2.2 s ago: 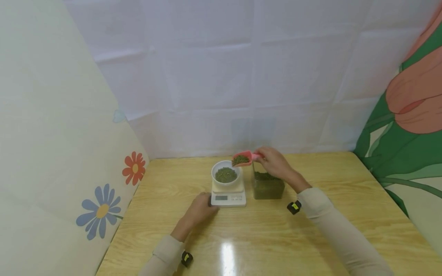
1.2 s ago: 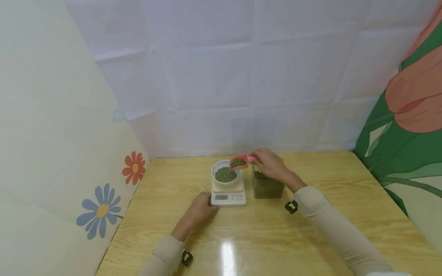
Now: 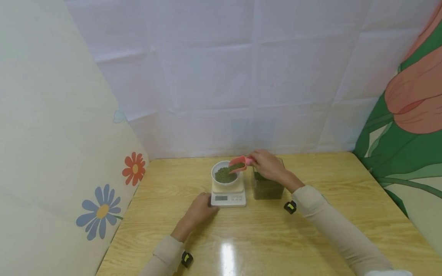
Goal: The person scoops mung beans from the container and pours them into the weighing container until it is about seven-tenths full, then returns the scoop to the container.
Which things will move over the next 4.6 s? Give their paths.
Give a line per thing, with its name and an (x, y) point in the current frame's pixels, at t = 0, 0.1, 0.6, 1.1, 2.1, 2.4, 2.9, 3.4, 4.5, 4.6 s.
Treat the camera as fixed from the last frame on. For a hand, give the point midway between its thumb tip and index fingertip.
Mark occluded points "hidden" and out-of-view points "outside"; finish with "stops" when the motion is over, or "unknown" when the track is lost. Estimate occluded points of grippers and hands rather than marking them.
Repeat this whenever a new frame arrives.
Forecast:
pink plastic scoop: (240, 163) (240, 163) (241, 163) (241, 163) (242, 163) (242, 162) (249, 162) (257, 162) (275, 163) (275, 163)
right hand: (249, 163) (250, 163) (250, 163) (249, 162) (250, 162) (252, 161) (259, 162) (270, 161) (286, 162) (286, 162)

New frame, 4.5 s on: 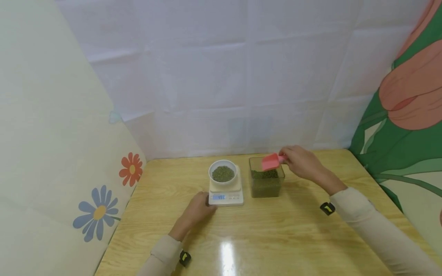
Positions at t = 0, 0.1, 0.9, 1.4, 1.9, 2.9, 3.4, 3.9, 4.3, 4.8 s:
pink plastic scoop: (272, 161) (272, 161) (270, 165) (269, 168) (267, 168) (264, 170) (260, 169) stops
right hand: (282, 160) (283, 160) (279, 164) (278, 168) (276, 169) (271, 168) (267, 167) (267, 167) (268, 167) (270, 166)

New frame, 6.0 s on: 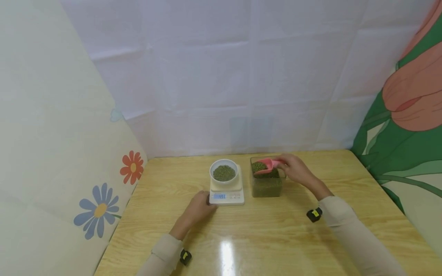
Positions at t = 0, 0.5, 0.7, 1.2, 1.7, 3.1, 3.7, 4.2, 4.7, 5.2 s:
pink plastic scoop: (265, 165) (267, 163) (268, 163) (268, 162) (267, 158) (247, 155) (241, 159) stops
right hand: (277, 164) (280, 161) (280, 161) (280, 159) (279, 157) (259, 154) (251, 158) (249, 159) stops

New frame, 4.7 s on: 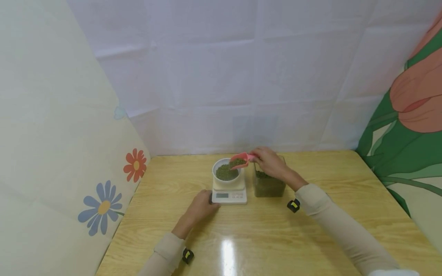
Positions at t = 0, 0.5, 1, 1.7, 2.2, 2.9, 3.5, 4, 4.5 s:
pink plastic scoop: (242, 159) (241, 160) (242, 160) (242, 161) (243, 160) (254, 159) (269, 158) (275, 164) (277, 169)
right hand: (251, 160) (250, 159) (249, 159) (250, 159) (253, 159) (267, 158) (281, 157) (285, 161) (285, 167)

